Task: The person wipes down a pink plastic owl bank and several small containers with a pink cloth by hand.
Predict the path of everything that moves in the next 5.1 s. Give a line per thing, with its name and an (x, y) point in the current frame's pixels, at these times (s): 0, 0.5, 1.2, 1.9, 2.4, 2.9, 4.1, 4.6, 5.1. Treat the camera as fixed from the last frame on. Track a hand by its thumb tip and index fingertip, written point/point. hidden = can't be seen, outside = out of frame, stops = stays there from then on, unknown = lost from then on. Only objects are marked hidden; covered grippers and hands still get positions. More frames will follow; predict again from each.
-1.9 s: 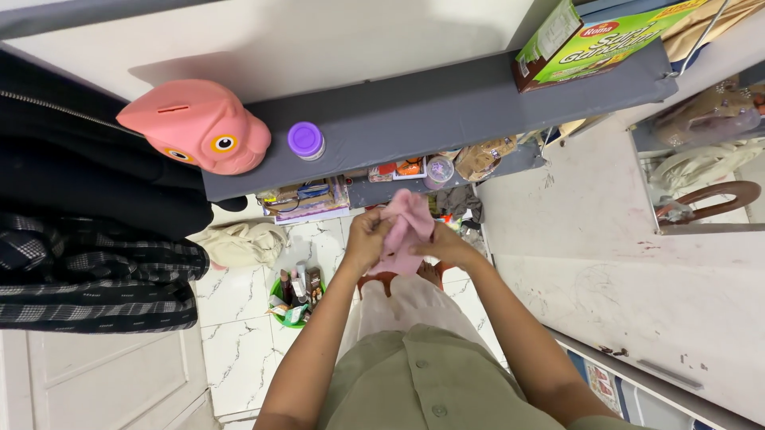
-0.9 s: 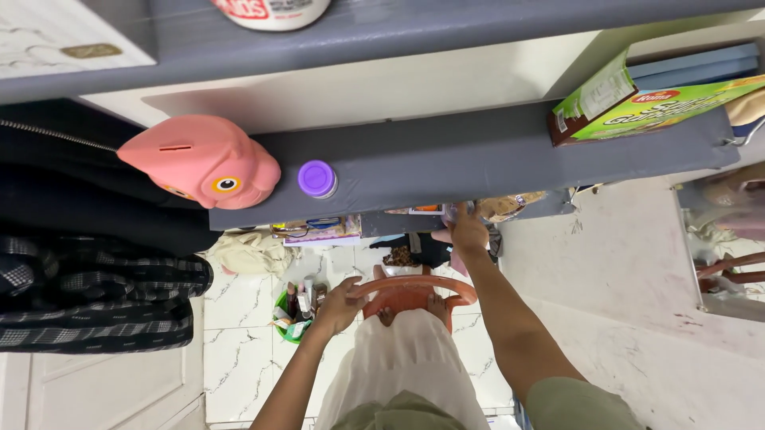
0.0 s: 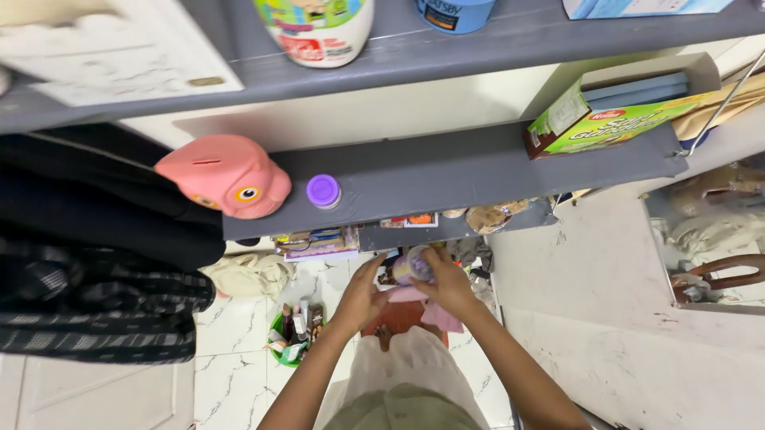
pink cloth: (435, 309) (425, 328) (370, 314) (396, 306) (421, 244) (392, 325) (404, 318) (450, 247) (452, 235)
purple can: (409, 269) (353, 310) (324, 321) (313, 301) (300, 311) (325, 307) (334, 313) (329, 315) (309, 292)
clear plastic lid: (421, 263) (374, 272) (356, 269) (339, 247) (317, 244) (350, 265) (356, 265) (461, 177) (456, 173)
small purple star clip: hidden (375, 274) (357, 267) (388, 214) (404, 186) (397, 200) stops
left hand: (387, 295)/(384, 255) (396, 282)/(375, 236) (388, 283)/(360, 235) (370, 264)/(336, 223) (354, 261)/(333, 228) (367, 290)/(355, 242) (373, 300)/(361, 248) (383, 287)/(360, 236) (361, 267)/(320, 222)
right hand: (412, 281)/(423, 253) (362, 300)/(378, 259) (358, 294)/(375, 267) (386, 241)/(385, 233) (407, 181)/(430, 174) (357, 294)/(347, 249) (387, 314)/(375, 265) (473, 182)/(466, 179) (459, 176)/(508, 141)

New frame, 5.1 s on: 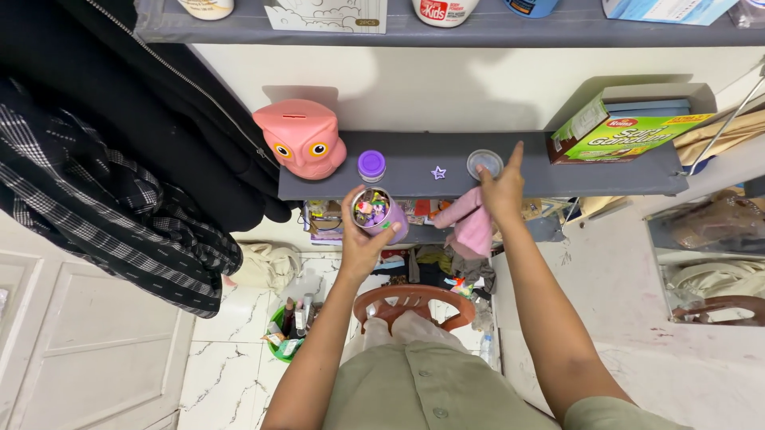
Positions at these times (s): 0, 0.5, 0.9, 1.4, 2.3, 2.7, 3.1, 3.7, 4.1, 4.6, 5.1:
pink cloth: (470, 223) (455, 242) (432, 239) (417, 255) (484, 243) (456, 247) (434, 269) (430, 271) (424, 273) (428, 262) (424, 263)
purple can: (380, 215) (326, 197) (322, 198) (370, 213) (387, 215) (395, 216) (397, 224) (400, 224) (403, 221) (406, 211) (399, 215)
clear plastic lid: (484, 164) (484, 164) (484, 164) (484, 164) (480, 169) (447, 186) (401, 216) (401, 218) (404, 215) (406, 202) (399, 204)
small purple star clip: (439, 172) (431, 176) (410, 190) (366, 217) (388, 220) (395, 221) hidden hidden hidden hidden hidden
left hand: (399, 230)/(366, 189) (346, 203)/(302, 171) (350, 210)/(309, 174) (386, 239)/(370, 187) (406, 237)/(385, 187) (411, 238)/(392, 193) (409, 246)/(394, 195) (393, 222)/(401, 196) (392, 219)/(398, 191) (394, 203)/(403, 181) (388, 203)/(396, 179)
right hand: (481, 171)/(526, 145) (432, 197)/(436, 174) (418, 194)/(418, 187) (380, 217)/(378, 205) (476, 198)/(484, 170) (463, 183)/(458, 194) (413, 206)/(415, 215) (411, 205)/(421, 216) (414, 200)/(409, 199) (420, 185)/(413, 189) (415, 187)/(406, 191)

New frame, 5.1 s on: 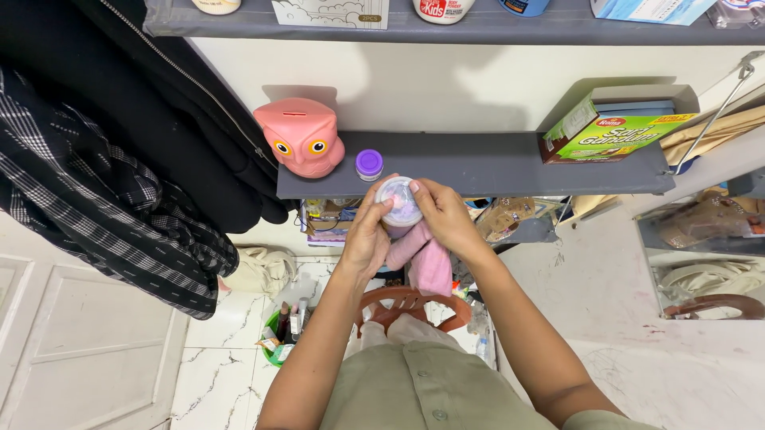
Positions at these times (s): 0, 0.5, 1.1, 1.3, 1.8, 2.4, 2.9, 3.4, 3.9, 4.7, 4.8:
pink cloth: (424, 259) (436, 271) (445, 279) (442, 280) (427, 270) (398, 236) (398, 201) (391, 235) (405, 258) (472, 251) (480, 228)
purple can: (399, 213) (392, 212) (392, 216) (394, 219) (405, 210) (378, 213) (368, 209) (376, 210) (377, 214) (391, 224) (398, 232)
clear plastic lid: (399, 201) (387, 194) (389, 206) (390, 209) (402, 197) (380, 207) (370, 202) (381, 204) (384, 211) (386, 201) (392, 204)
left hand: (388, 200)/(396, 177) (373, 186)/(396, 186) (375, 183)/(397, 192) (377, 184)/(394, 189) (405, 216)/(402, 191) (393, 222)/(374, 190) (386, 223)/(362, 183) (392, 231)/(371, 180) (390, 234)/(376, 187) (405, 225)/(392, 197) (398, 230)/(402, 198)
right hand: (415, 184)/(406, 189) (385, 235)/(395, 169) (388, 245)/(382, 206) (386, 248)/(400, 189) (395, 237)/(416, 177) (410, 222)/(413, 190) (382, 237)/(369, 211) (395, 236)/(388, 217) (393, 243)/(390, 226) (473, 195)/(471, 185) (516, 172)/(502, 168)

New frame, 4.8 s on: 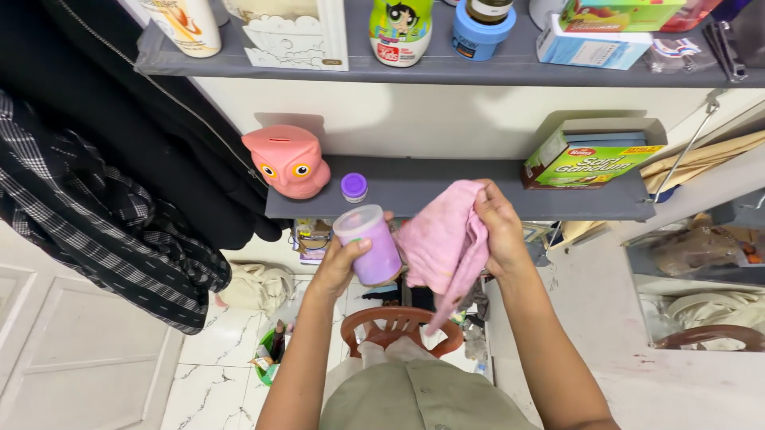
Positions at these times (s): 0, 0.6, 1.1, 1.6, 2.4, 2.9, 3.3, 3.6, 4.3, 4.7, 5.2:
pink cloth: (447, 245) (431, 255) (423, 257) (431, 268) (411, 299) (404, 271) (424, 299) (436, 261) (440, 250) (409, 271) (442, 230)
purple can: (369, 247) (385, 261) (385, 273) (371, 283) (351, 258) (381, 243) (392, 256) (391, 244) (406, 260) (394, 257) (413, 264)
clear plastic lid: (357, 221) (370, 226) (368, 243) (362, 251) (330, 241) (377, 232) (387, 249) (384, 240) (392, 268) (390, 274) (413, 295)
left hand: (367, 245)/(376, 216) (366, 253)/(397, 225) (372, 262)/(393, 243) (369, 271)/(382, 251) (346, 261)/(333, 232) (373, 247)/(400, 233) (396, 255)/(409, 243) (393, 241)/(411, 228) (400, 262)/(401, 242) (411, 278)/(387, 225) (432, 308)/(402, 223)
right hand: (479, 192)/(467, 188) (457, 242)/(458, 223) (433, 263)/(433, 254) (442, 240)/(439, 243) (435, 273)/(412, 266) (395, 261)/(404, 216) (424, 229)/(435, 242) (427, 244)/(422, 225) (446, 186)/(448, 209) (408, 232)/(402, 221) (457, 192)/(447, 190)

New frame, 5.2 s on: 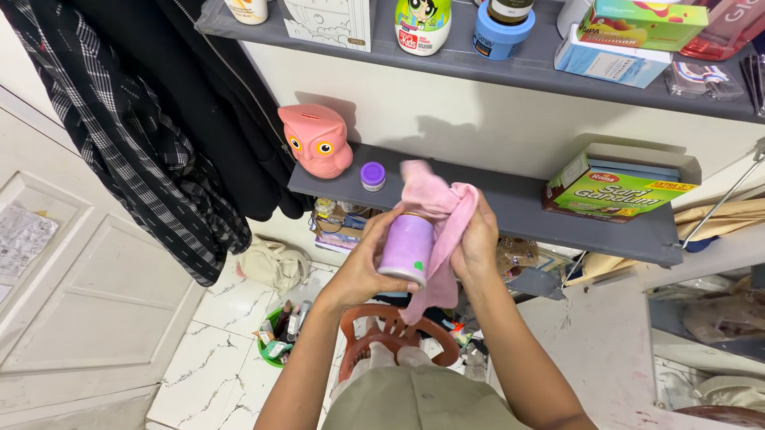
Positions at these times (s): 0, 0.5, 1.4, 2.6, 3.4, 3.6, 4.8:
pink cloth: (443, 227) (413, 215) (407, 225) (437, 241) (424, 255) (442, 232) (407, 218)
clear plastic lid: (400, 278) (409, 269) (402, 269) (408, 277) (413, 266) (412, 264) (411, 275)
left hand: (416, 294)/(404, 210) (419, 284)/(395, 215) (415, 283)/(407, 216) (416, 283)/(397, 207) (420, 281)/(400, 206) (414, 276)/(394, 204) (419, 282)/(403, 205)
right hand: (465, 193)/(456, 190) (423, 214)/(418, 209) (422, 219)/(410, 214) (440, 204)/(433, 199) (445, 204)/(437, 203) (448, 203)/(446, 198) (410, 231)/(417, 229)

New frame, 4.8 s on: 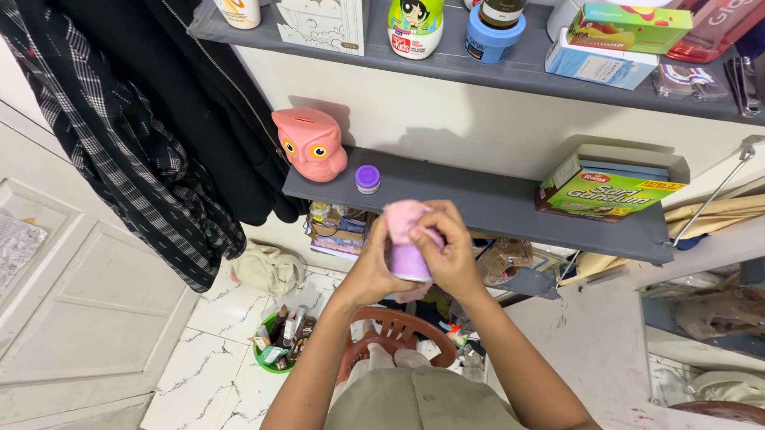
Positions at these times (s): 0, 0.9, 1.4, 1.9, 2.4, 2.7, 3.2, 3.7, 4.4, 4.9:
pink cloth: (409, 221) (407, 222) (397, 229) (432, 215) (444, 235) (429, 258) (434, 282) (431, 277) (438, 274) (439, 294)
left hand: (421, 285)/(404, 208) (421, 282)/(399, 207) (417, 282)/(407, 215) (443, 286)/(398, 206) (427, 279)/(412, 221) (413, 274)/(403, 213) (416, 283)/(417, 219) (412, 287)/(411, 224) (414, 297)/(421, 236) (402, 283)/(414, 222)
right hand: (412, 234)/(419, 232) (419, 222)/(426, 223) (411, 248)/(413, 246) (435, 206)/(440, 212) (439, 208)/(449, 197) (424, 242)/(416, 233) (423, 245)/(416, 236) (429, 243)/(426, 231) (433, 254)/(428, 243) (443, 273)/(436, 264)

